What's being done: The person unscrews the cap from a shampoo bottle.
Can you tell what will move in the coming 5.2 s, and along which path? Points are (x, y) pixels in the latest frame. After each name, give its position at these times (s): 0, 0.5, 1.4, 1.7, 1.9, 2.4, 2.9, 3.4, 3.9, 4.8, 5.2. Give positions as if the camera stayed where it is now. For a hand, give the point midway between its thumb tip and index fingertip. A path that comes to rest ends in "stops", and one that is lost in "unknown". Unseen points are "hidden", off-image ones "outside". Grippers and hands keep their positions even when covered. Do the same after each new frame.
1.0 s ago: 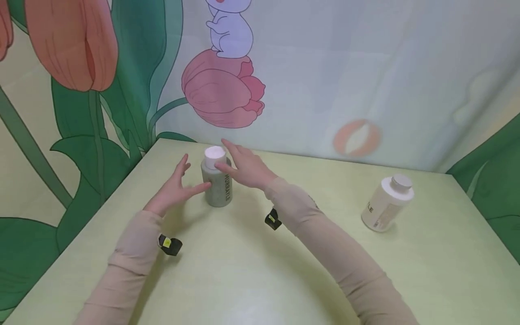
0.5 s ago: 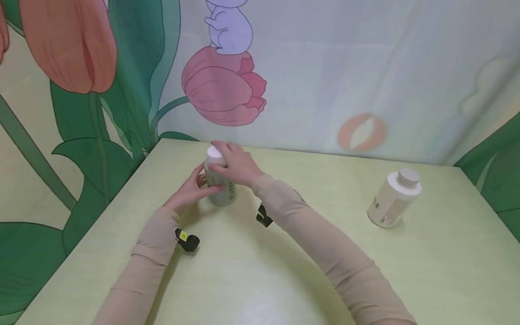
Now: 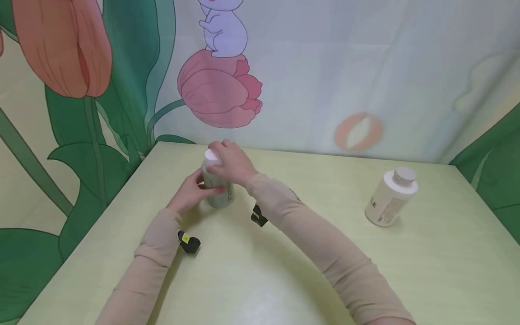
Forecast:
green shampoo bottle: (218, 183) (222, 183) (274, 193) (290, 205) (296, 214) (298, 223) stops
white bottle cap: (214, 157) (223, 152) (285, 162) (306, 177) (313, 190) (317, 200) (316, 202) (317, 205) (320, 203) stops
left hand: (221, 175) (227, 173) (274, 188) (290, 201) (296, 210) (298, 217) stops
right hand: (210, 158) (219, 155) (273, 164) (292, 177) (301, 187) (304, 197) (304, 197) (304, 200) (306, 196) (306, 197) (309, 200)

